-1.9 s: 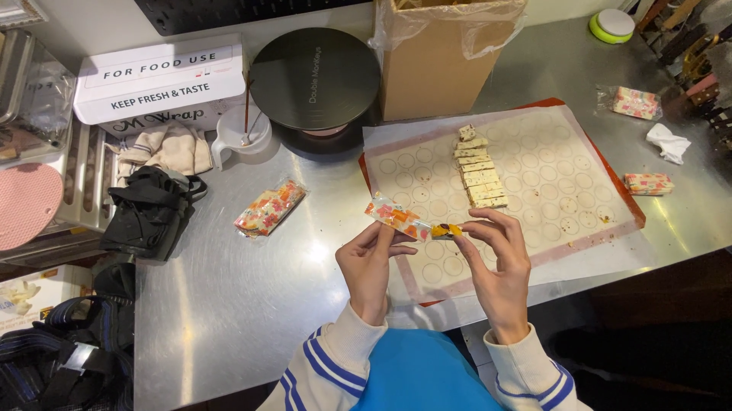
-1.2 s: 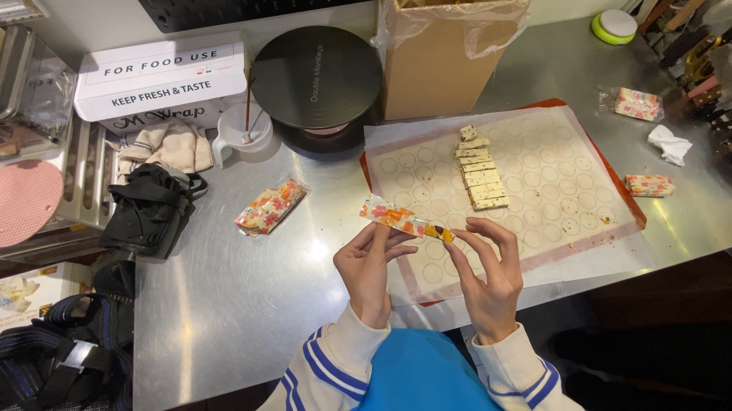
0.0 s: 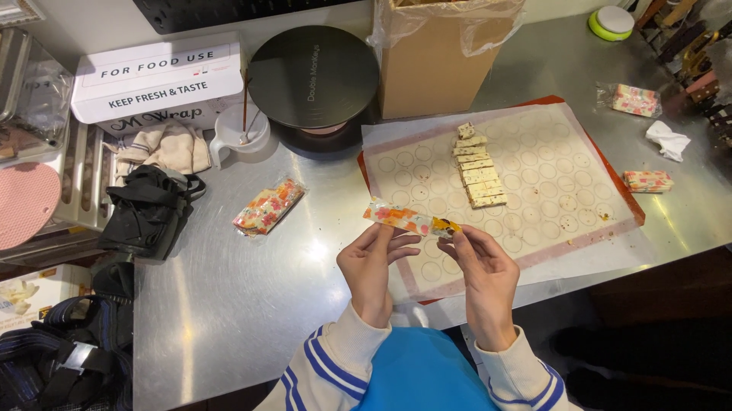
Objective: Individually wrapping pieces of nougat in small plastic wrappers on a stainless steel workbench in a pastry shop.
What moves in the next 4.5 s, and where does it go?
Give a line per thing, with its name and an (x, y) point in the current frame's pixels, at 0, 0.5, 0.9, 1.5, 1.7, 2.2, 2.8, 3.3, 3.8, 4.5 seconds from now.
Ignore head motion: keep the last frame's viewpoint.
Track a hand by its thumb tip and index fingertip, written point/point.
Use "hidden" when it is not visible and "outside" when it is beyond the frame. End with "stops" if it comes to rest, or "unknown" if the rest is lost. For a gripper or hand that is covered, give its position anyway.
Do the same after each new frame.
left hand: (393, 226)/(395, 217) (395, 227)/(403, 225) (395, 227)/(403, 226) (399, 222)/(401, 216) (400, 222)/(397, 212) (411, 233)/(391, 212) (412, 239)/(403, 217) (413, 236)/(401, 212) (418, 233)/(403, 211) (422, 233)/(417, 227)

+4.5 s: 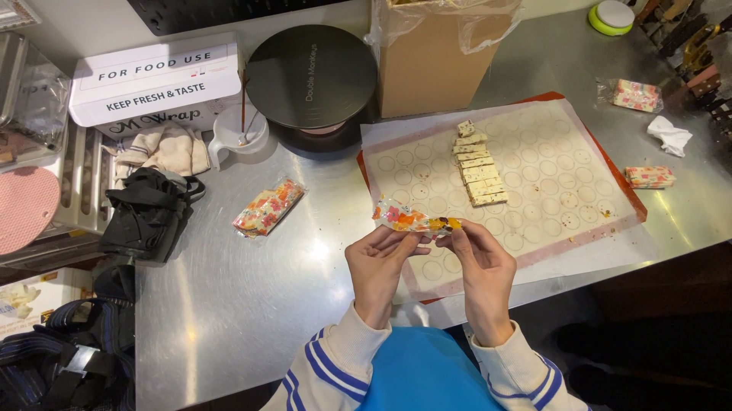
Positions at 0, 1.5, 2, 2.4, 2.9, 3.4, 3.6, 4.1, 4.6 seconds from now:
floral plastic wrapper: (405, 218) (408, 220) (407, 219) (400, 229) stops
nougat piece with fruit bits: (445, 224) (442, 230) (438, 227) (435, 233) (431, 222) (429, 227) (427, 225) (424, 229) (421, 226)
left hand: (422, 233)/(417, 226) (425, 238)/(414, 218) (438, 243)/(423, 221) (432, 231)/(420, 224) (436, 230)/(418, 221) (444, 243)/(422, 219) stops
right hand: (456, 233)/(452, 218) (454, 234)/(455, 221) (449, 231)/(451, 218) (440, 241)/(443, 216) (451, 242)/(448, 218) (457, 229)/(438, 226) (455, 224)/(433, 228) (441, 213)/(423, 232) (436, 213)/(427, 235)

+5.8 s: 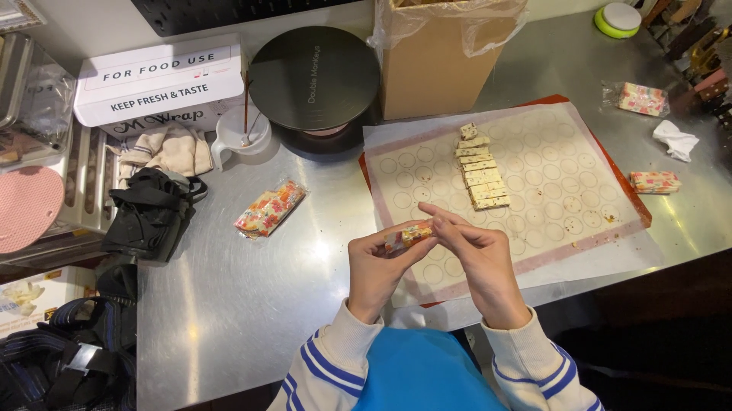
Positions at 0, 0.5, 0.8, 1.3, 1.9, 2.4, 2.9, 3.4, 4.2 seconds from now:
floral plastic wrapper: (409, 237) (420, 232) (417, 234) (414, 234) (419, 222) (428, 242) (433, 232) (429, 192) hidden
nougat piece with fruit bits: (416, 234) (422, 231) (418, 233) (414, 234) (416, 223) (428, 247) (432, 236) (428, 195) hidden
left hand: (442, 247)/(424, 218) (436, 245)/(417, 218) (436, 246)/(418, 220) (436, 245)/(419, 218) (420, 231)/(408, 210) (446, 242)/(439, 229) (444, 221)/(435, 210) (429, 167)/(437, 172) (239, 212)/(245, 213)
right hand: (431, 218)/(420, 228) (437, 216)/(424, 233) (432, 219)/(420, 233) (429, 221)/(418, 228) (456, 223)/(463, 196) (440, 232)/(440, 193) (446, 210)/(445, 161) (435, 157)/(424, 189) (506, 56)/(495, 57)

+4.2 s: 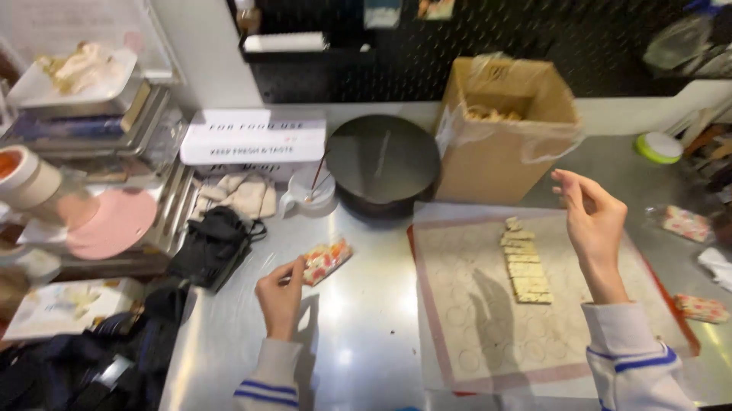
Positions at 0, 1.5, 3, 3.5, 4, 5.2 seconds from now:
floral plastic wrapper: hidden (314, 267) (304, 282) (310, 281) (458, 312) (491, 335)
left hand: (300, 261)/(305, 263) (297, 279)/(290, 278) (303, 297)/(290, 288) (318, 295)/(310, 294) (465, 323)/(465, 317) (506, 342)/(497, 328)
right hand: (567, 175)/(557, 174) (493, 311)/(477, 310) (506, 324)/(491, 321) (505, 328)/(489, 324) (515, 321)/(492, 316) (549, 341)/(519, 324)

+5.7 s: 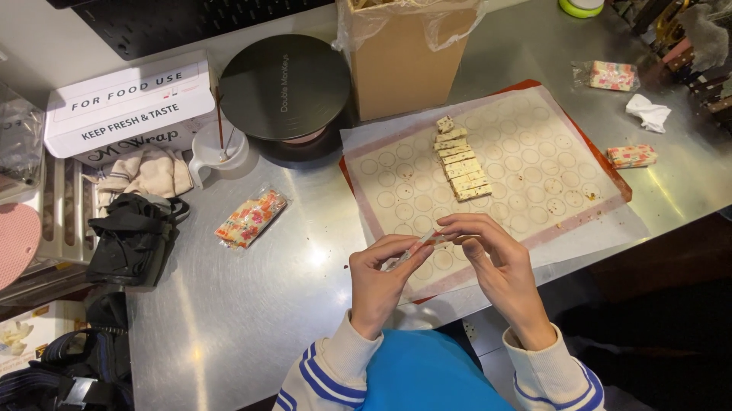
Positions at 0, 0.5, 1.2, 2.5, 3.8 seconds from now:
floral plastic wrapper: (414, 249) (412, 245) (412, 243) (425, 276) (429, 266)
left hand: (434, 250)/(426, 239) (427, 249)/(417, 237) (428, 248)/(416, 235) (451, 278)/(447, 251) (420, 257)/(424, 257)
right hand: (463, 237)/(440, 230) (460, 239)/(436, 231) (458, 236)/(437, 229) (421, 278)/(405, 246) (426, 286)/(418, 274)

